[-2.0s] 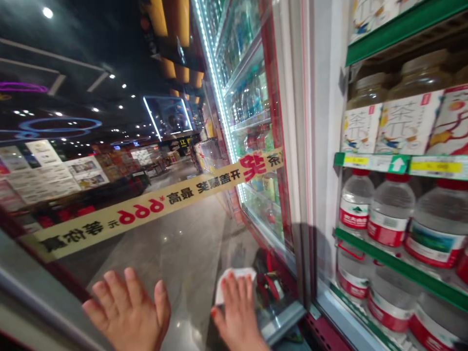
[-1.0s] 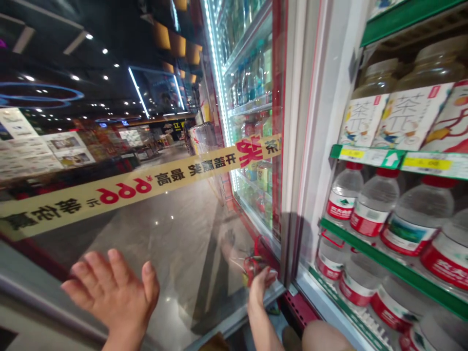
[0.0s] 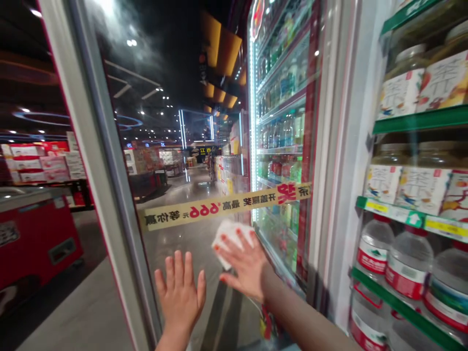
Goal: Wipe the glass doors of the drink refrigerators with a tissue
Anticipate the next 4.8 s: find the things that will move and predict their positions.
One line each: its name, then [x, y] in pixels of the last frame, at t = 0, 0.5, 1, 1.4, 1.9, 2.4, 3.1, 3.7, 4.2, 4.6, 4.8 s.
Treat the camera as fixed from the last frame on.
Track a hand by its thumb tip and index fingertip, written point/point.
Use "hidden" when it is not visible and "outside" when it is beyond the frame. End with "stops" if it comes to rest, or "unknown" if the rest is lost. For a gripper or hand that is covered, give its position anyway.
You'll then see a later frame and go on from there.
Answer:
white tissue: [233, 243] [244, 220] [293, 203] [293, 203] [299, 213] [299, 206] [241, 217] [227, 227] [251, 251] [254, 216] [314, 203]
left hand: [200, 269]/[190, 255] [197, 273]/[189, 258] [198, 274]/[187, 258] stops
right hand: [236, 258]/[237, 232] [233, 239]/[234, 214] [270, 209]/[291, 194] [271, 208]/[293, 192] [271, 225]/[288, 206] [269, 218]/[293, 198] [222, 241]/[231, 211] [204, 261]/[212, 221] [234, 273]/[235, 241] [232, 243]/[251, 208] [284, 211]/[308, 195]

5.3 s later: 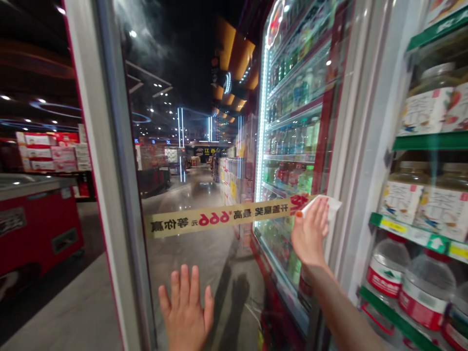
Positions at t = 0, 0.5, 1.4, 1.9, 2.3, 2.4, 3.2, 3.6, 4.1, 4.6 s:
white tissue: [321, 210] [230, 229] [321, 221] [305, 324] [256, 304] [268, 281] [206, 271] [191, 188] [221, 214] [305, 199]
left hand: [203, 286]/[196, 271] [200, 289]/[192, 274] [202, 286]/[193, 270] [202, 283]/[194, 269] [201, 282]/[193, 267] [201, 281]/[193, 267] [185, 314]/[159, 291] outside/[125, 308] [174, 309]/[168, 284] [189, 263]/[183, 245]
right hand: [293, 215]/[316, 198] [203, 261]/[215, 221] [292, 231]/[310, 214] [246, 292]/[252, 278] [234, 299]/[246, 276] [252, 281]/[269, 263] [207, 301]/[187, 277] [162, 233]/[155, 199] [212, 235]/[207, 206] [276, 213]/[291, 190]

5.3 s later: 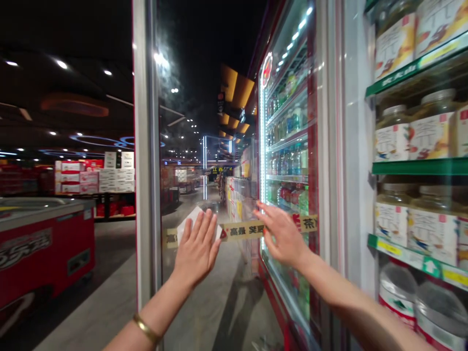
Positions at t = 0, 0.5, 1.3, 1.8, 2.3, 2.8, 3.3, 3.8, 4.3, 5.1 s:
white tissue: [198, 227] [196, 221] [249, 213] [248, 148] [252, 141] [263, 135] [202, 224] [210, 304] [237, 315] [231, 320]
left hand: [217, 235]/[216, 212] [217, 233]/[221, 212] [256, 216]/[271, 199] [268, 169]/[280, 150] [277, 162]/[288, 143] [288, 149]/[297, 130] [221, 242]/[229, 223] [231, 314]/[244, 299] [253, 327]/[269, 309] [250, 327]/[264, 320]
right hand: [264, 229]/[252, 207] [278, 228]/[273, 209] [285, 237]/[281, 222] [292, 234]/[296, 222] [293, 236]/[298, 223] [293, 236]/[301, 223] [291, 236]/[287, 220] stops

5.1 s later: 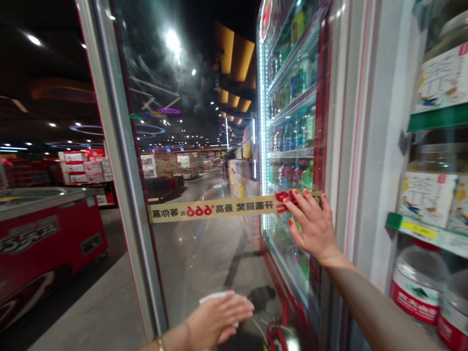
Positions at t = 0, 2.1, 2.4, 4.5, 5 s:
white tissue: [219, 303] [224, 298] [283, 277] [296, 292] [302, 262]
right hand: [291, 217]/[287, 199] [225, 312]/[229, 281] [262, 288]/[282, 273] [278, 297]/[299, 288] unknown

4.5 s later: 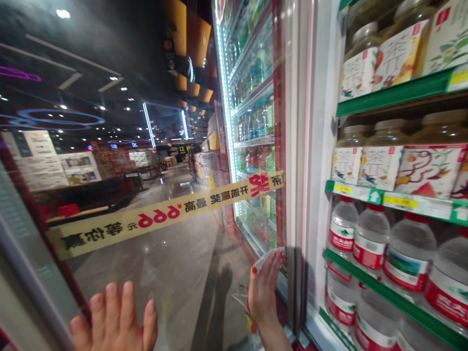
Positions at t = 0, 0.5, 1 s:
white tissue: [268, 260] [271, 233] [275, 201]
left hand: [154, 301]/[129, 285] [161, 299]/[136, 283] [145, 301]/[127, 290]

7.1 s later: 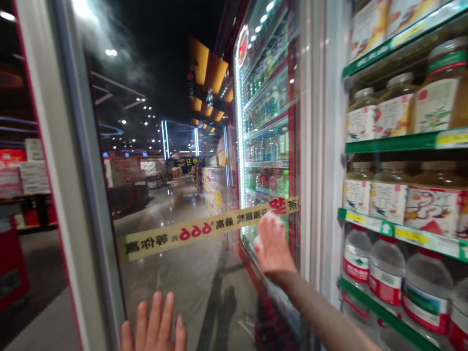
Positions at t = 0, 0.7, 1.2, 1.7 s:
white tissue: [268, 231] [165, 245] [210, 248] [218, 277]
right hand: [259, 240]/[269, 215] [172, 250]/[159, 226] [209, 261]/[210, 237] [225, 280]/[227, 260]

